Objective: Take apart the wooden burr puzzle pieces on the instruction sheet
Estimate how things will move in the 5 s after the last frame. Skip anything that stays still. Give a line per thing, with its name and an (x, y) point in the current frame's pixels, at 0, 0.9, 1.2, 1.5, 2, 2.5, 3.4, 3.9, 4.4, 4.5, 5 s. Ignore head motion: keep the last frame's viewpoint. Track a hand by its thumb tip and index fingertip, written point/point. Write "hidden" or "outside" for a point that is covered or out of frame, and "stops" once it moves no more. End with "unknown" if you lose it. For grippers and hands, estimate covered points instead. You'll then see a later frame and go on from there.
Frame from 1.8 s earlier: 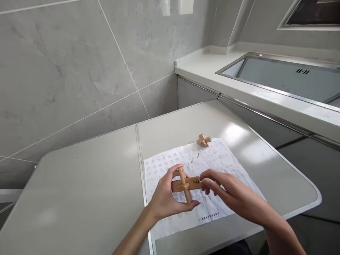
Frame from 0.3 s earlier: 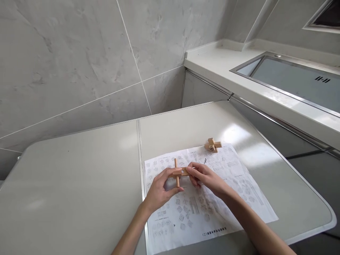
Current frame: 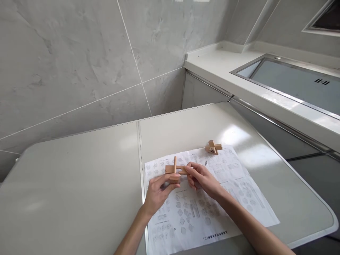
flat wooden piece with notched slot: (175, 178) (154, 168) (155, 168) (155, 168) (149, 165) stops
flat wooden piece with closed slot: (175, 166) (181, 164) (177, 172) (176, 175) (175, 184) (170, 186) (167, 183) (158, 177) (165, 181) (163, 181) (157, 176)
flat wooden piece with notched slot: (179, 170) (184, 164) (180, 172) (179, 175) (177, 182) (179, 181) (179, 178) (181, 174) (179, 173) (179, 173) (173, 182)
left hand: (180, 185)/(181, 177) (156, 169)/(157, 172) (157, 167)/(154, 174) (155, 167)/(152, 167) (182, 203)/(172, 167) (174, 201)/(164, 168) (169, 197)/(163, 166) (164, 188)/(156, 163) (166, 190)/(170, 173) (164, 190)/(170, 178) (156, 182)/(161, 163)
right hand: (185, 166)/(189, 176) (191, 161)/(193, 171) (187, 166)/(191, 176) (185, 168)/(191, 177) (183, 173)/(189, 182) (184, 172)/(193, 183) (184, 170)/(194, 181) (186, 168)/(196, 178) (186, 167)/(195, 178) (185, 167)/(195, 178) (179, 180)/(188, 191)

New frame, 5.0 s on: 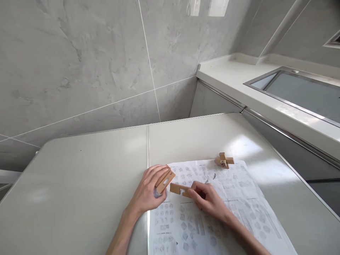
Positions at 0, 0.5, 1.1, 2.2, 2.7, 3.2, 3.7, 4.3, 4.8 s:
flat wooden piece with closed slot: (165, 182) (164, 181) (165, 180) (163, 174) stops
flat wooden piece with notched slot: (182, 191) (176, 186) (169, 185) (172, 176) stops
notched wooden block: (226, 161) (226, 161) (226, 161) (226, 161) (227, 158) (195, 181) (190, 209) (184, 202) (184, 202)
notched wooden block: (224, 161) (224, 161) (224, 161) (224, 161) (225, 160) (194, 182) (193, 209) (187, 203) (181, 199)
notched wooden block: (224, 159) (224, 159) (224, 159) (224, 159) (224, 157) (194, 181) (187, 212) (183, 204) (182, 205)
left hand: (163, 188)/(170, 169) (166, 184)/(168, 171) (170, 190)/(169, 170) (185, 206)/(183, 209) (188, 205)/(182, 211) (191, 207)/(187, 198) (191, 243)/(193, 201) (187, 234)/(184, 195) (189, 227)/(183, 194)
right hand: (188, 189)/(196, 201) (186, 188)/(180, 181) (187, 193)/(176, 179) (214, 162)/(205, 169) (226, 159)/(223, 162) (196, 187)/(201, 208) (194, 221)/(204, 236) (185, 212)/(187, 217) (183, 208)/(186, 215)

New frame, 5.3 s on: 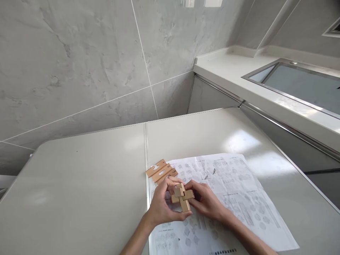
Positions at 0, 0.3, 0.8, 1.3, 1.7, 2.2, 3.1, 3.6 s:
notched wooden block: (184, 196) (183, 195) (183, 196) (188, 182) (188, 181) (186, 183) stops
notched wooden block: (180, 191) (179, 190) (178, 186) (175, 187) (178, 187) (181, 187) (193, 168) (192, 177)
notched wooden block: (184, 201) (183, 200) (180, 196) (176, 198) (179, 197) (182, 197) (183, 190) (183, 188)
left hand: (192, 216)/(177, 192) (191, 215)/(177, 191) (189, 209)/(179, 182) (183, 211)/(175, 183) (187, 209)/(178, 182) (189, 209)/(181, 183) (190, 196)/(178, 181) (187, 195)/(180, 180)
right hand: (187, 198)/(186, 196) (185, 197)/(186, 196) (182, 201)/(181, 189) (186, 184)/(189, 184) (187, 181)/(189, 184) (189, 193)/(183, 188) (198, 172)/(197, 171) (198, 182)/(197, 179)

